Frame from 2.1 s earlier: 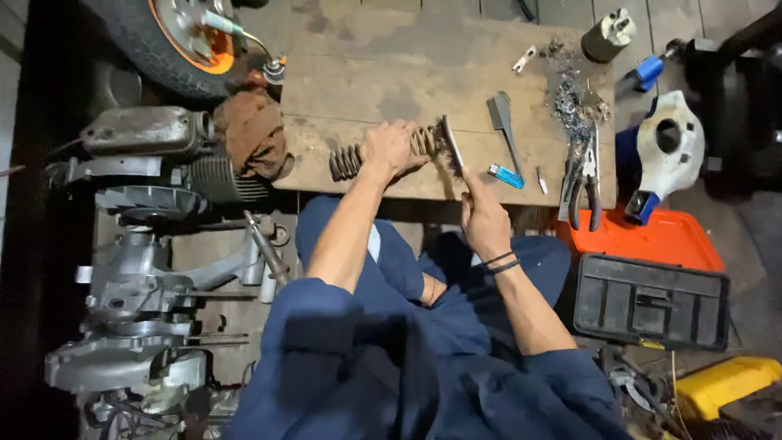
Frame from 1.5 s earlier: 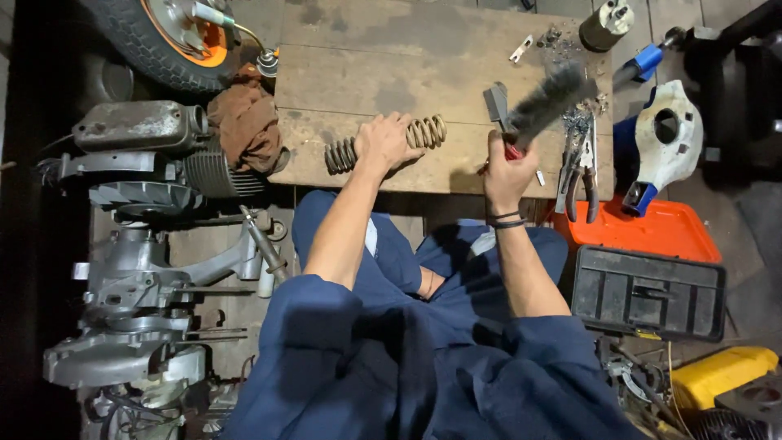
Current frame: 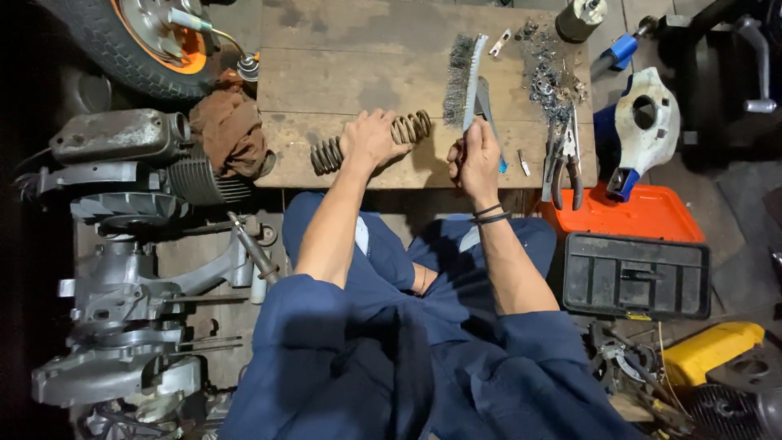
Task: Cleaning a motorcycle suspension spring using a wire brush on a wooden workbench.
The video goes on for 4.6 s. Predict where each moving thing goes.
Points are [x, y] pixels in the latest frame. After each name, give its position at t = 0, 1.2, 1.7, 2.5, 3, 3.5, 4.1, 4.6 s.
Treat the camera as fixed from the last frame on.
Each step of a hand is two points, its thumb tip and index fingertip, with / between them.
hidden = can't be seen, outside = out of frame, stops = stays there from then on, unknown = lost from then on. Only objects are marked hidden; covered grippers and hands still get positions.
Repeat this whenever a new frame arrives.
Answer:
wire brush with red handle: [468, 98] [427, 118] [416, 100] [430, 125] [412, 98] [434, 127] [442, 123] [456, 158]
left hand: [410, 148]/[392, 124] [405, 143]/[397, 115] [406, 143]/[396, 115] [408, 142]/[397, 115] [398, 133]/[393, 118] [408, 141]/[397, 114] stops
right hand: [476, 124]/[461, 126] [439, 159]/[435, 129] [437, 122]/[420, 101] [449, 163]/[439, 135] [433, 127]/[418, 102] [456, 165]/[447, 134] [464, 164]/[454, 135] [470, 196]/[465, 168]

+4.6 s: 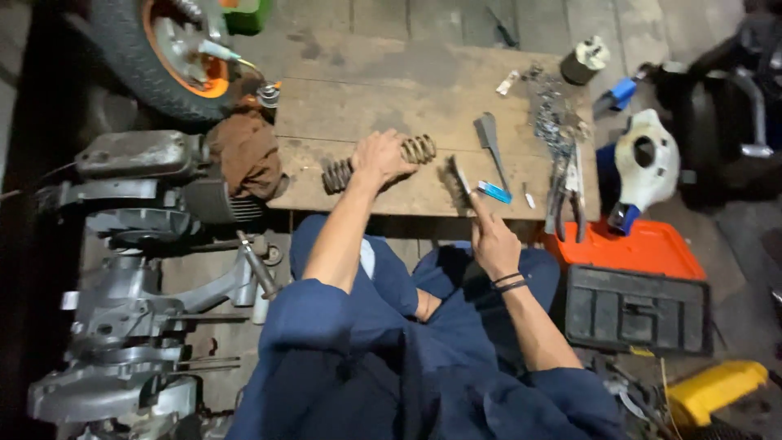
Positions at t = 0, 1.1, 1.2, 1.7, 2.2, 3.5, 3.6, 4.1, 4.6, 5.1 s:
wire brush with red handle: [463, 187] [454, 208] [454, 206] [488, 176] [463, 157] [440, 119] [437, 140] [434, 147] [430, 106] [431, 115]
left hand: [418, 166]/[406, 142] [428, 189]/[417, 188] [432, 187]/[420, 186] [403, 166]/[390, 144] [415, 187]/[402, 155] [408, 176]/[396, 154] stops
right hand: [475, 224]/[472, 197] [473, 228]/[483, 215] [472, 226]/[482, 215] [485, 212]/[495, 186] [465, 193]/[467, 169] [442, 162]/[443, 133] [440, 180]/[440, 153] [448, 186]/[443, 160] [442, 150]/[440, 118] [438, 156]/[439, 128]

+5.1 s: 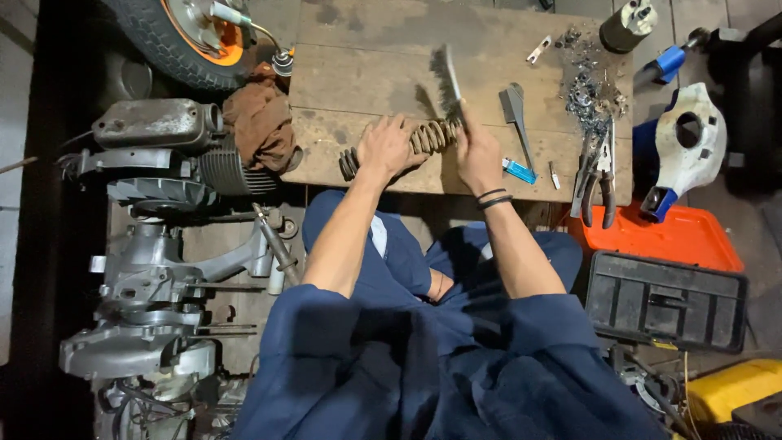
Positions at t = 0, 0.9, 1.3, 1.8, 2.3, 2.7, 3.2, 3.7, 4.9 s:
rusty coil suspension spring: [400, 147] [395, 147] [399, 145] [393, 148] [383, 148] [387, 146] [418, 119] [450, 106] [393, 143]
wire brush with red handle: [453, 86] [460, 127] [556, 125] [544, 134] [531, 135] [531, 137] [531, 140] [531, 141] [527, 135]
left hand: [426, 156]/[417, 127] [428, 155]/[415, 129] [428, 154]/[415, 125] [376, 138]/[359, 125] [358, 175]/[342, 143] [365, 165]/[342, 136] [398, 109]/[380, 83] [461, 85]/[440, 68] [377, 156]/[354, 132]
right hand: [459, 130]/[461, 100] [474, 173]/[470, 143] [538, 182]/[559, 149] [537, 180]/[550, 153] [535, 185]/[545, 160] [534, 185]/[546, 162] [537, 186]/[545, 163] [536, 187]/[543, 165] [534, 167]/[551, 166]

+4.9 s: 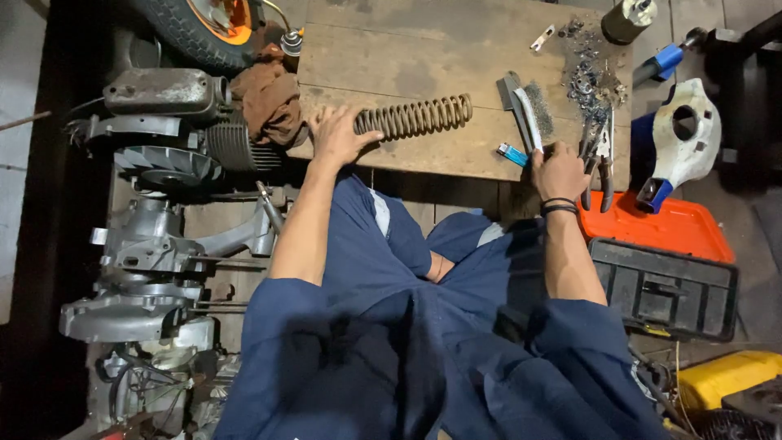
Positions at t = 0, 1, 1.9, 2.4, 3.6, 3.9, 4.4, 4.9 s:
wire brush with red handle: [532, 121] [542, 116] [489, 134] [473, 129] [460, 74] [472, 121] [471, 108] [463, 81]
left hand: [386, 133]/[363, 109] [414, 139]/[393, 113] [417, 132]/[400, 107] [416, 133]/[406, 101] [411, 131]/[400, 105] stops
right hand: [537, 152]/[554, 152] [548, 148]/[563, 150] [484, 171]/[499, 147] [480, 172]/[482, 145] [470, 121]/[470, 87] [480, 166]/[481, 134] [480, 159]/[481, 126] [472, 130]/[472, 95]

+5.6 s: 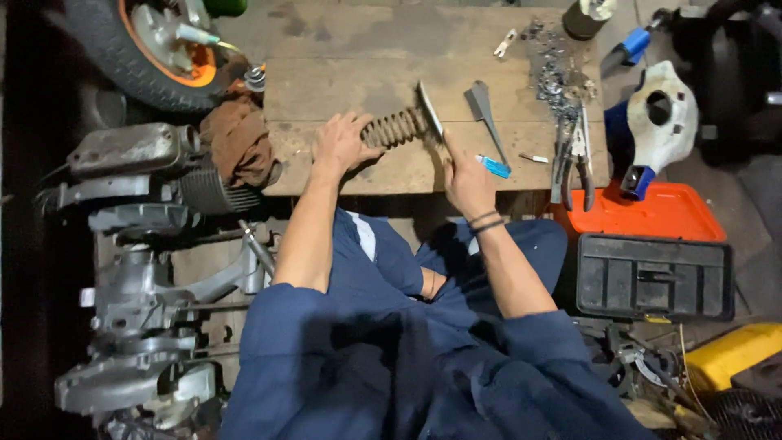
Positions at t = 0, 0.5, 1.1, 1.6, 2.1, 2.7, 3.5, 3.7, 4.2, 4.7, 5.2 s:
wire brush with red handle: [433, 116] [526, 110] [505, 126] stops
small metal scraper blade: hidden hidden hidden [526, 147] [435, 114] [439, 124] [439, 129] [441, 132] [420, 114] [440, 125] [435, 148]
right hand: [445, 163]/[443, 135] [521, 148]/[530, 120] [557, 161]/[581, 157] [526, 134]/[539, 127] [433, 118]/[440, 120] [441, 135]/[452, 133] [440, 132]/[441, 130] [448, 139]/[448, 137] [421, 124]/[430, 123] [445, 134]/[454, 139] [432, 151]/[444, 151]

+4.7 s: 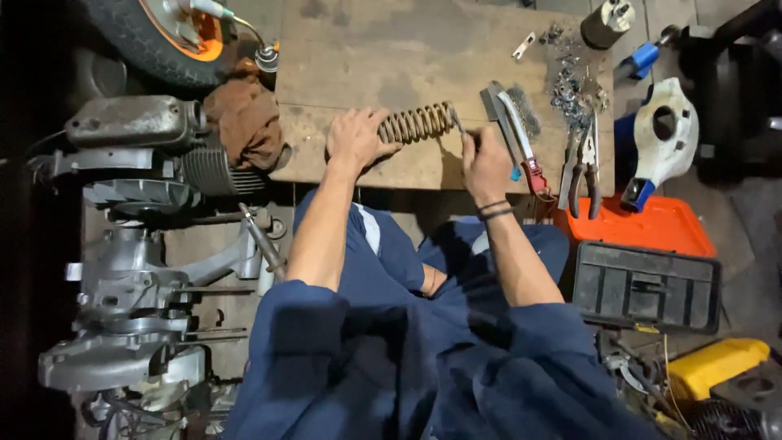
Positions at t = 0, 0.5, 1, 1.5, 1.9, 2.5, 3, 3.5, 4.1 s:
small metal scraper blade: [458, 125] [449, 147] [465, 144] [465, 164] [464, 167] [463, 170] [462, 167] [464, 173] [462, 175]
left hand: [400, 146]/[385, 119] [399, 148]/[387, 121] [401, 145]/[383, 122] [409, 146]/[387, 121] [405, 150]/[387, 121] [400, 155]/[386, 124] [447, 175]/[461, 143] [453, 176]/[452, 166] [449, 177]/[447, 167]
right hand: [463, 134]/[471, 140] [447, 151]/[458, 151] [474, 152]/[477, 152] [471, 175]/[474, 170] [467, 180]/[472, 177] [464, 185]/[473, 184] [475, 176]/[477, 173] [479, 178]/[476, 173] [479, 183]/[475, 177]

